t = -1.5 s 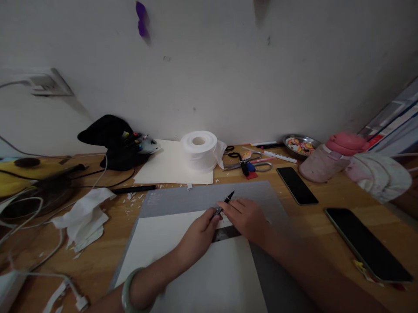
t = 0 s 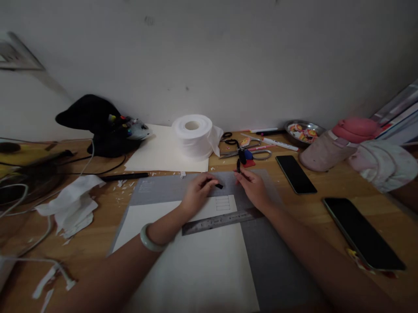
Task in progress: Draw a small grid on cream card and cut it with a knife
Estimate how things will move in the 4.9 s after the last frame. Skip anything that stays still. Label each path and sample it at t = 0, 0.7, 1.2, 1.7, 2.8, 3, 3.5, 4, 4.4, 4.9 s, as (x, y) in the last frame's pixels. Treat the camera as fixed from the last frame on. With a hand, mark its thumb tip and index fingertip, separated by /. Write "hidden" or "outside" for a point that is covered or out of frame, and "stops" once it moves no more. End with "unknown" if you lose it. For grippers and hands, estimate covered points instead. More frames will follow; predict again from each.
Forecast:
black pen cap: (219, 185) (217, 184) (217, 192) (217, 193) stops
left hand: (217, 180)/(216, 183) (218, 185)/(220, 184) (218, 187)/(222, 190) (219, 188)/(224, 192) (220, 190)/(225, 193) (220, 191)/(225, 194) (220, 194)/(224, 197) (219, 194)/(225, 196) (220, 195)/(226, 198) (219, 191)/(226, 192)
right hand: (236, 174)/(232, 174) (235, 173)/(233, 179) (235, 173)/(234, 179) (235, 173)/(237, 183) stops

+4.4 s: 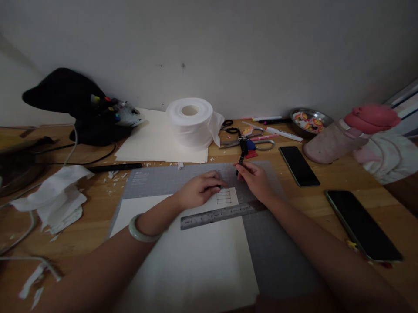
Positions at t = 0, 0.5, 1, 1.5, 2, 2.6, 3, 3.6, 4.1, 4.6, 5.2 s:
black pen: (241, 161) (241, 161) (241, 161) (259, 164) (254, 201) (247, 202) (231, 217) (227, 223) (223, 217) stops
left hand: (222, 189)/(228, 191) (221, 184)/(228, 185) (221, 186)/(228, 187) (221, 188)/(229, 187) (221, 188)/(230, 186) (220, 187)/(232, 185) (220, 187)/(232, 184) (219, 187)/(221, 186) stops
right hand: (237, 166)/(240, 176) (237, 165)/(237, 175) (237, 165)/(234, 170) (248, 167)/(243, 170) (238, 201)/(238, 202) (234, 201)/(234, 205) (225, 211)/(222, 213) (220, 216)/(217, 214) (219, 211)/(217, 212) stops

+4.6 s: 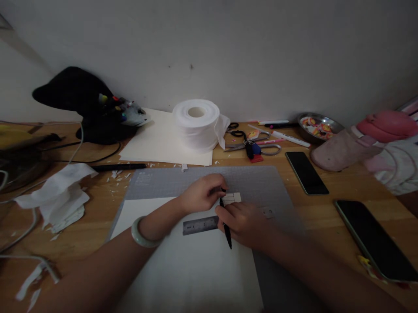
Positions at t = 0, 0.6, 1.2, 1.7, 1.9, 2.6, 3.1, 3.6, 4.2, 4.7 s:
black pen: (225, 223) (225, 222) (226, 222) (231, 222) (259, 200) (246, 198) (247, 199) (245, 199) (247, 191) (248, 184)
right hand: (223, 217)/(221, 218) (223, 216)/(220, 215) (223, 217)/(220, 216) (228, 216)/(224, 218) (244, 198)/(245, 201) (238, 202)/(236, 201) (238, 204)/(236, 202) (238, 204)/(236, 202) (237, 196)/(238, 195) (239, 191)/(239, 187)

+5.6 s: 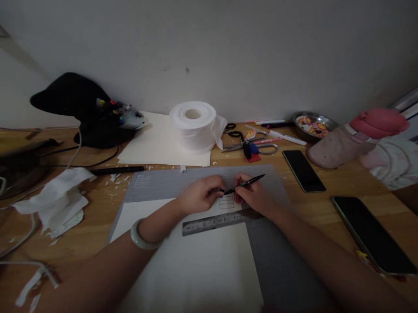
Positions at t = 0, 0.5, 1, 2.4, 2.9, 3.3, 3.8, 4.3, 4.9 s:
black pen: (245, 183) (246, 179) (246, 181) (244, 179) (243, 180) (244, 179) (241, 170) (229, 165) (226, 169)
right hand: (237, 191)/(237, 188) (239, 184)/(239, 182) (238, 185)/(238, 183) (234, 179)/(237, 182) (234, 179)/(236, 184) (233, 179)/(236, 183) (232, 170)/(234, 178) (219, 165)/(222, 174) (216, 171)/(222, 180)

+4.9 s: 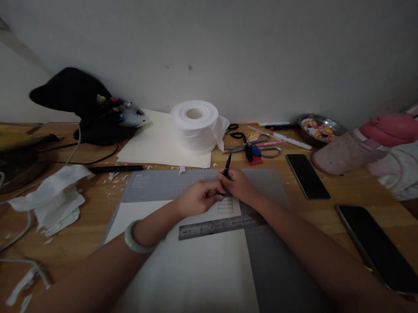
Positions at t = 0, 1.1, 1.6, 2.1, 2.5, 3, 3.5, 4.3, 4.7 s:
black pen: (226, 172) (227, 171) (226, 172) (232, 168) (234, 167) (245, 161) (243, 188) stops
black pen cap: (219, 194) (221, 194) (220, 194) (220, 197) (213, 181) (209, 177) (212, 180) stops
left hand: (222, 197)/(220, 199) (223, 197)/(221, 199) (222, 197)/(221, 198) (223, 196)/(220, 197) (214, 179)/(209, 177) (211, 173)/(205, 172) (213, 176)/(209, 175) stops
right hand: (216, 174)/(222, 184) (219, 174)/(226, 182) (219, 175)/(226, 183) (225, 163)/(229, 174) (226, 161)/(229, 171) (230, 159)/(229, 162) (226, 187)/(235, 193) stops

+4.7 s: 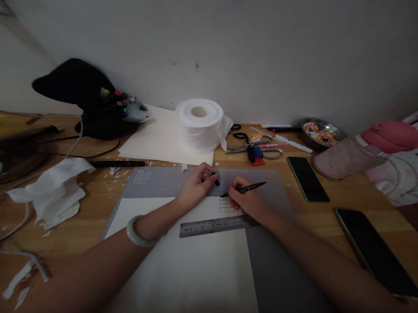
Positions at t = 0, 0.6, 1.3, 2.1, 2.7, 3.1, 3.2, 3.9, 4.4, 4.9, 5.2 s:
black pen: (243, 190) (243, 190) (243, 190) (243, 189) (257, 179) stops
black pen cap: (216, 181) (217, 182) (218, 184) (218, 185) (225, 192) (226, 194) stops
left hand: (218, 176)/(215, 175) (218, 176)/(215, 176) (218, 176)/(215, 177) (218, 177)/(215, 178) (227, 191)/(228, 188) (228, 194)/(231, 190) (228, 194)/(231, 191) (228, 196)/(231, 192) (229, 199)/(229, 197) stops
right hand: (228, 189)/(234, 193) (228, 190)/(234, 193) (227, 191)/(234, 194) (227, 192)/(234, 194) (244, 175)/(249, 180) stops

